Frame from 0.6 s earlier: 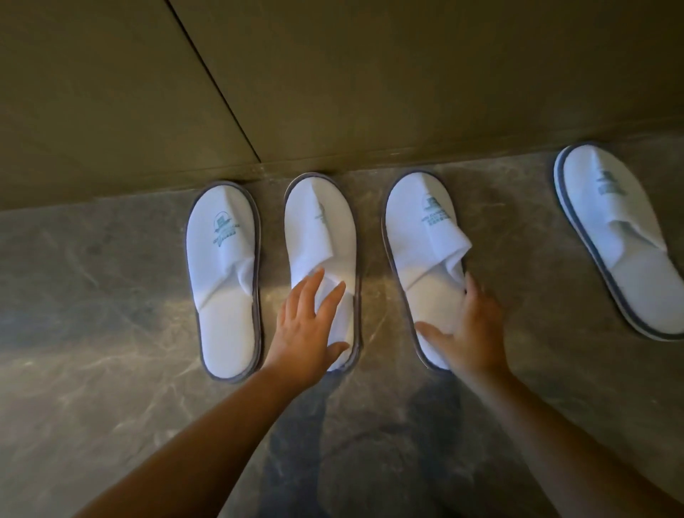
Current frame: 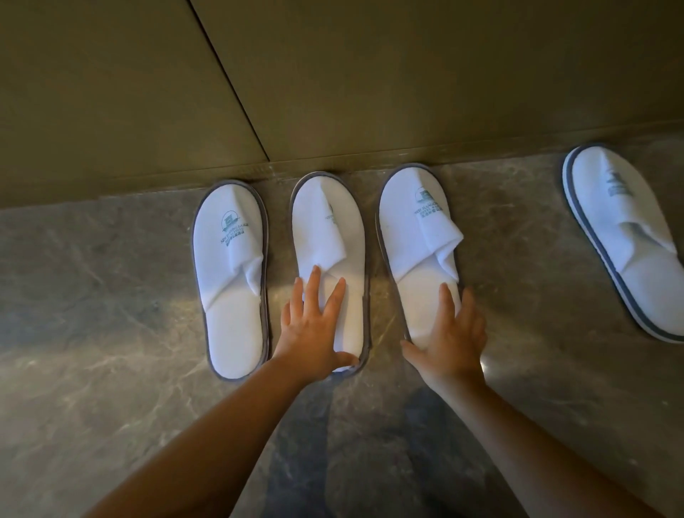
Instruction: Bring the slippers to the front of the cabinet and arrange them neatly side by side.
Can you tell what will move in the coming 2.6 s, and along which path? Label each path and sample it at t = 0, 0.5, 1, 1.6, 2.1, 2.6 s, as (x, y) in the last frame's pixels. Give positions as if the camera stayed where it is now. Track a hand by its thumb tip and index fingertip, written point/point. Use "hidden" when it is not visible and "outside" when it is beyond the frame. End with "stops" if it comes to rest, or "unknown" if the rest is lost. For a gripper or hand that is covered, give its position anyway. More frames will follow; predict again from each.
white slipper with green logo: (633, 241) (633, 241) (633, 241) (635, 242) (564, 256) (547, 251)
left hand: (363, 352)/(341, 273) (363, 354)/(340, 274) (423, 333)/(414, 262) (465, 342)/(461, 271) stops
right hand: (395, 337)/(441, 281) (402, 337)/(448, 282) (437, 313)/(481, 274) (608, 311)/outside (533, 332)/(606, 311) (514, 322)/(588, 304)

